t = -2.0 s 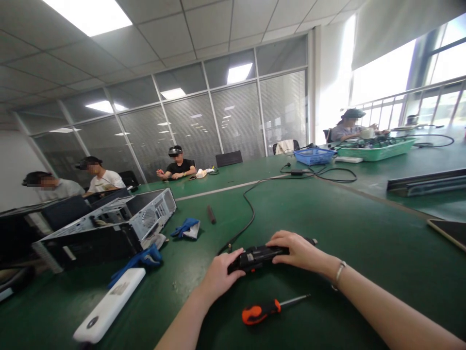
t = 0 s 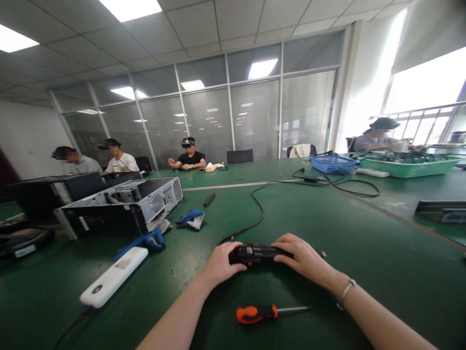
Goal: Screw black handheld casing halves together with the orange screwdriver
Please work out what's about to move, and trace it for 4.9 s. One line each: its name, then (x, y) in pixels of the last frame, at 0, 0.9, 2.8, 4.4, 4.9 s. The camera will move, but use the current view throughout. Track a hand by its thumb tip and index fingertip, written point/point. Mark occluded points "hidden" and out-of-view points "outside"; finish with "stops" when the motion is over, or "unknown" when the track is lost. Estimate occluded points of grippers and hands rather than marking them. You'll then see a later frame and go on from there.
black corded electric driver body: (271, 257) (271, 254) (413, 244) stops
black casing half: (262, 252) (262, 249) (354, 230) (265, 271) (264, 272)
left hand: (246, 271)/(245, 247) (244, 265)/(242, 241) (239, 256)/(243, 254) (249, 292)/(250, 263) (251, 291)/(249, 265)
right hand: (275, 257)/(270, 248) (276, 260)/(270, 247) (364, 238)/(372, 234) (340, 229)/(345, 221) unknown

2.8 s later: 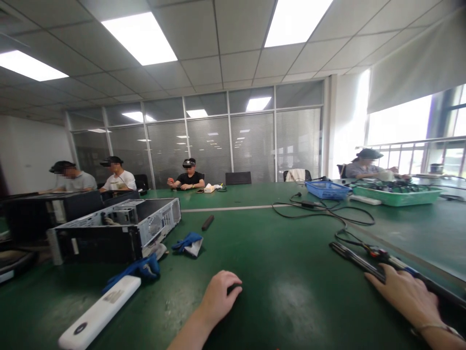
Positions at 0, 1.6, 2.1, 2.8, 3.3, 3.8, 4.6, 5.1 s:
black corded electric driver body: (415, 277) (415, 277) (415, 277) (318, 251) (274, 272) (266, 279) (265, 281) (262, 284)
black casing half: (358, 261) (269, 306) (268, 308) (267, 307) (267, 305) (267, 312) (260, 270) (259, 275)
left hand: (241, 287)/(245, 285) (253, 331)/(253, 296) (254, 331)/(252, 298) (254, 332)/(251, 298) (255, 334)/(251, 299) (251, 337)/(249, 300) (241, 282)/(242, 257) (232, 294)/(233, 257)
right hand: (369, 270)/(377, 266) (343, 259)/(347, 251) unknown

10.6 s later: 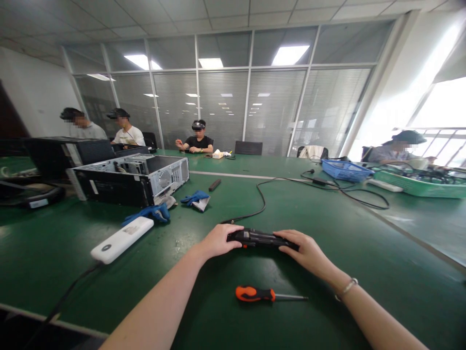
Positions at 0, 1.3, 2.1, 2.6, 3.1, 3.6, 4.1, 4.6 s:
orange-handled screwdriver: (270, 295) (270, 295) (270, 295) (270, 295) (253, 271) (264, 224) (255, 230) (255, 223)
left hand: (241, 247)/(246, 229) (242, 246)/(246, 227) (243, 250)/(246, 233) (243, 246)/(245, 232) (247, 248)/(248, 231) (248, 244)/(253, 232) stops
right hand: (282, 246)/(274, 234) (281, 245)/(273, 232) (282, 246)/(273, 235) (279, 247)/(272, 232) (253, 276)/(244, 263) (265, 226)/(265, 206) (258, 233)/(252, 215) (260, 231)/(258, 210)

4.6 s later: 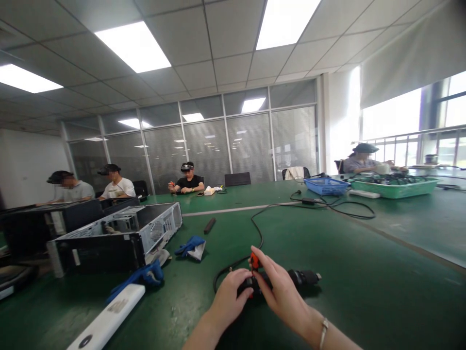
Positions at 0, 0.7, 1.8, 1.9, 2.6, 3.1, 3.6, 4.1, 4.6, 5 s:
orange-handled screwdriver: (254, 265) (257, 266) (256, 267) (258, 271) (257, 266) (258, 272) (259, 270) (269, 256) (262, 260) (259, 260)
left hand: (250, 291)/(256, 279) (250, 292)/(256, 279) (251, 292)/(256, 278) (251, 292)/(256, 277) (252, 294)/(256, 279) (253, 293)/(256, 279) (252, 295)/(246, 276) (255, 298)/(248, 293) (258, 302)/(251, 294) (258, 301)/(250, 294)
right hand: (260, 275)/(251, 251) (261, 278)/(255, 254) (262, 276)/(254, 253) (260, 277)/(254, 255) (262, 273)/(256, 251) (259, 278)/(254, 259) (261, 275)/(257, 253) (270, 265)/(276, 242) (261, 267)/(260, 243) (261, 270)/(258, 245)

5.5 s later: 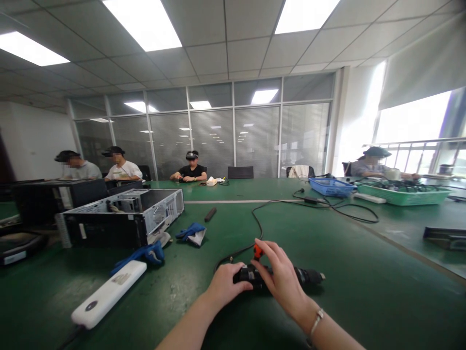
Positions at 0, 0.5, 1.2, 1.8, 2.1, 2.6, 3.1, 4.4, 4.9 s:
orange-handled screwdriver: (258, 255) (260, 256) (259, 258) (256, 256) (257, 254) (257, 256) (258, 255) (238, 257) (243, 268)
black casing half: (262, 275) (262, 275) (261, 275) (261, 275) (261, 274) (261, 275) (261, 276) (276, 273) (278, 272)
right hand: (260, 261)/(255, 241) (261, 262)/(255, 244) (261, 262)/(254, 244) (261, 262)/(255, 241) (261, 262)/(256, 241) (260, 263)/(255, 242) (261, 263)/(259, 239) (243, 263)/(234, 242) (245, 269)/(236, 249)

